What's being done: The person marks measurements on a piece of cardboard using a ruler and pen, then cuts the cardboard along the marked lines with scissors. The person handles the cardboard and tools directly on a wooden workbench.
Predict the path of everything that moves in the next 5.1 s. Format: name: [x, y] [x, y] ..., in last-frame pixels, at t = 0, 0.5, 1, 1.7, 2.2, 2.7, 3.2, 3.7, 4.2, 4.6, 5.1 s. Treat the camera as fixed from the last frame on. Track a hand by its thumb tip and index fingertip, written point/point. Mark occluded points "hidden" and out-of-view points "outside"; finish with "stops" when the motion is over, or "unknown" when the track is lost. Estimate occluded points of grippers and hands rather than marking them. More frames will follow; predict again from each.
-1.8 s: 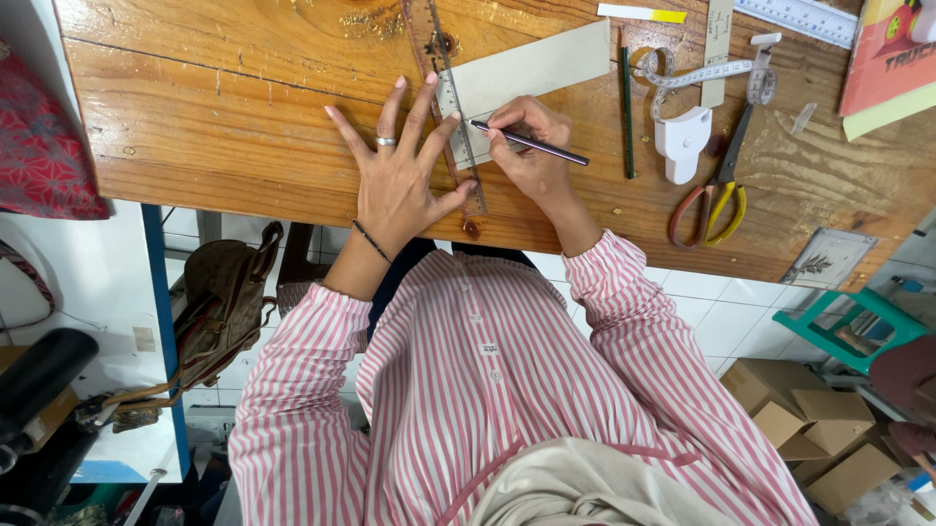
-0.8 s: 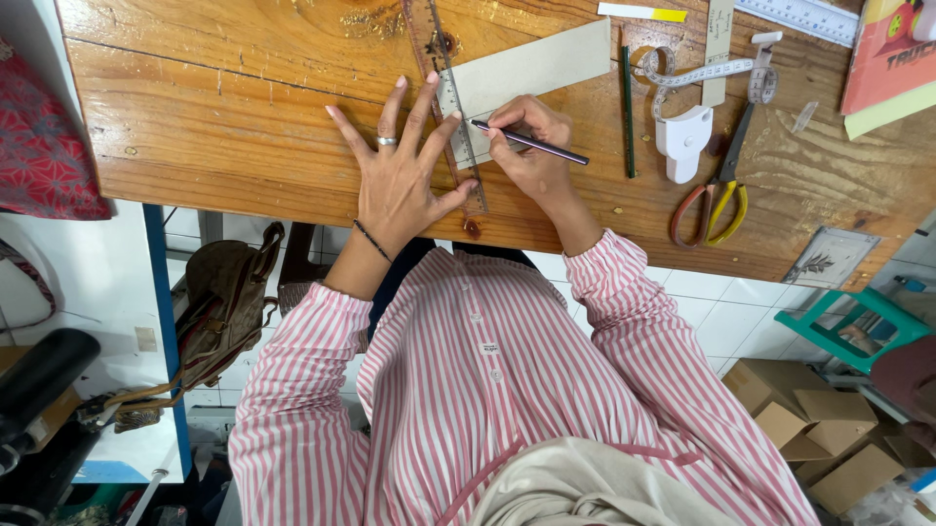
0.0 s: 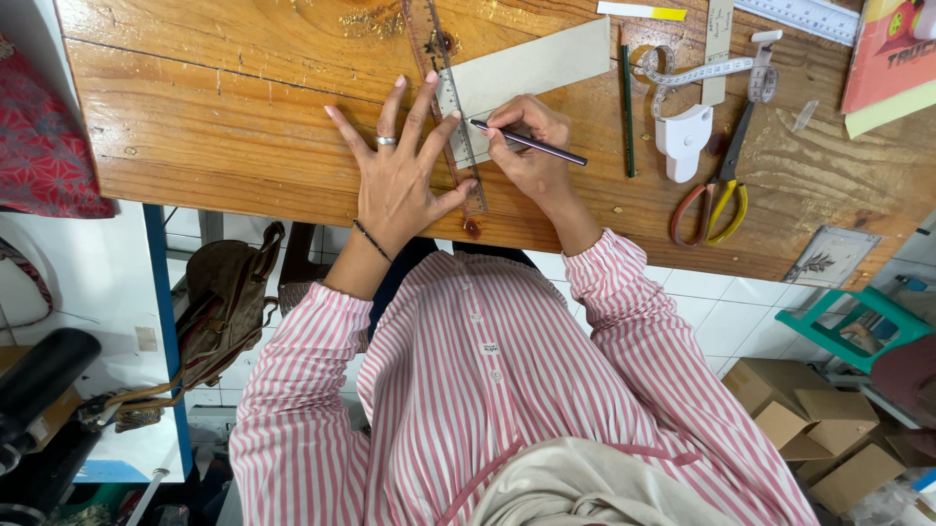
dark striped pen: [528, 142] [529, 144] [525, 146] [519, 149] [524, 177] [524, 179] [526, 184] [520, 153] [522, 166] [557, 146] [546, 152]
right hand: [488, 129]/[494, 128] [488, 130]/[495, 130] [488, 132]/[494, 130] [484, 134]/[492, 130] [491, 166]/[499, 166] [492, 169]/[501, 167] [492, 173]/[500, 173] [482, 140]/[492, 141] [489, 155]/[499, 155] [511, 135]/[519, 135] [506, 137]/[512, 138]

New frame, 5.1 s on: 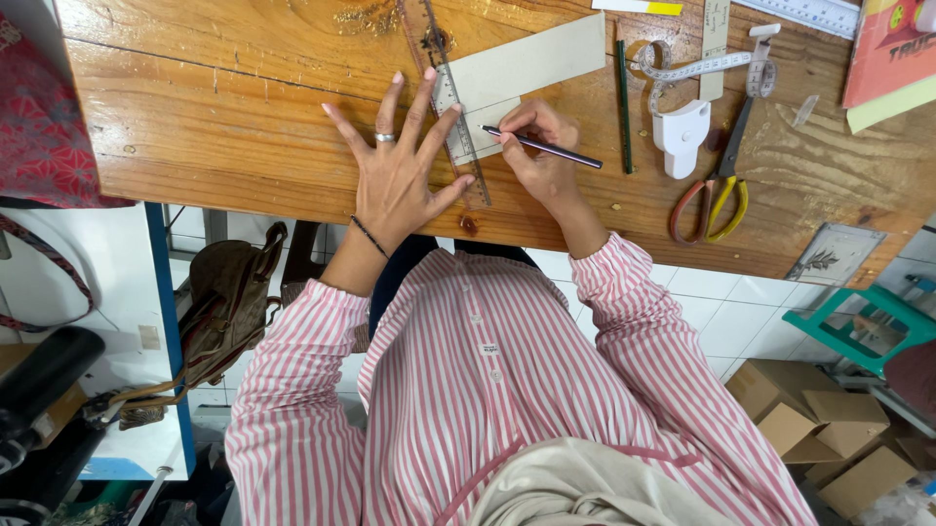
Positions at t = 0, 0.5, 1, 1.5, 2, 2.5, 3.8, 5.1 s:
dark striped pen: [543, 146] [541, 146] [540, 146] [540, 145] [540, 147] [541, 146] [541, 146] [519, 150]
right hand: [503, 131]/[509, 133] [500, 131]/[507, 132] [500, 130]/[507, 131] [502, 130]/[507, 131] [501, 131]/[507, 132] [500, 130]/[507, 132] [500, 131]/[507, 132] [482, 132]/[487, 129]

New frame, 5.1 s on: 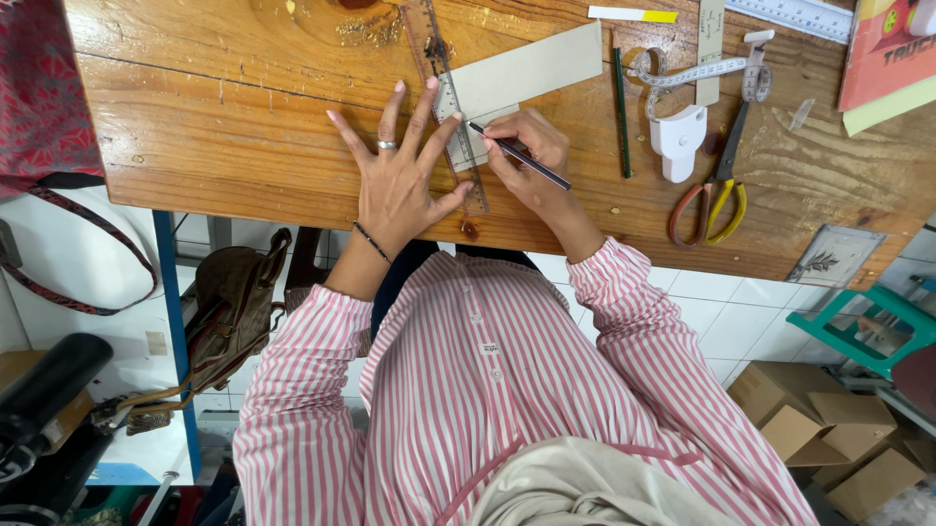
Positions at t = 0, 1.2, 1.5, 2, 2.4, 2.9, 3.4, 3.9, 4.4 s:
dark striped pen: [521, 156] [519, 176] [524, 184] [526, 186] [521, 172] [518, 153] [534, 132] [556, 71] [600, 167]
clear plastic ruler: [443, 102] [444, 103] [444, 103] [446, 103] [444, 101] [444, 100] [409, 88] [330, 50] [330, 50]
L-shaped grey cardboard piece: [506, 85] [506, 85] [506, 85] [506, 85] [506, 85] [506, 85] [504, 85] [473, 77] [461, 88]
left hand: [480, 184]/[459, 119] [479, 187]/[461, 120] [480, 186]/[460, 121] [480, 187]/[460, 120] [478, 187]/[460, 119] [479, 186]/[459, 118] [433, 160]/[416, 100] [454, 160]/[465, 131] [466, 175]/[488, 146]
right hand: [484, 138]/[489, 136] [487, 160]/[492, 158] [491, 170]/[498, 169] [491, 173]/[500, 173] [487, 159]/[496, 159] [481, 136]/[489, 140] [516, 114]/[511, 95] [527, 52]/[504, 46] [554, 148]/[550, 141]

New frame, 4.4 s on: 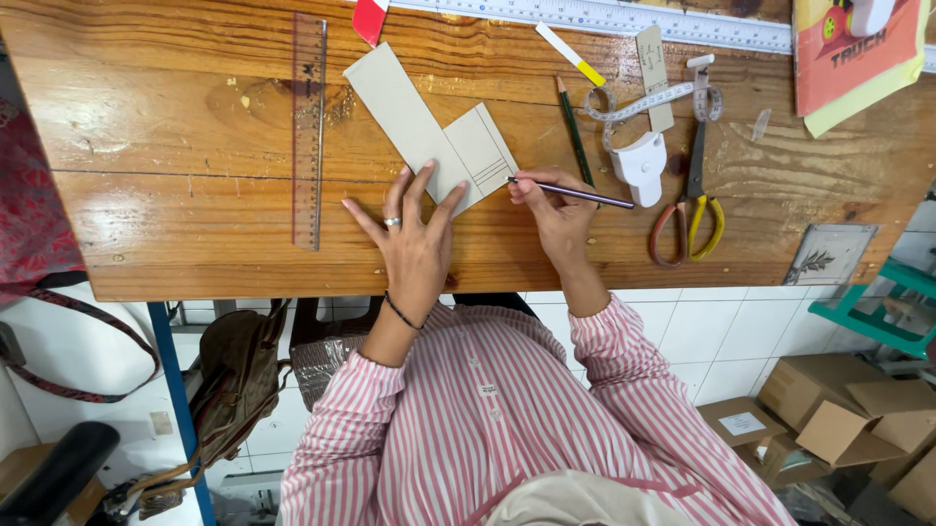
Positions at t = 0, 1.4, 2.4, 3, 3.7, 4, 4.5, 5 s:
dark striped pen: [572, 193] [531, 192] [543, 192] [535, 190] [542, 188] [542, 187] [559, 197] [537, 198]
right hand: [525, 181]/[521, 175] [484, 175]/[492, 171] [492, 174]/[500, 170] [487, 173]/[496, 169] [492, 169]/[499, 166] [496, 167]/[503, 166] [508, 174]/[517, 170] [491, 181]/[500, 176]

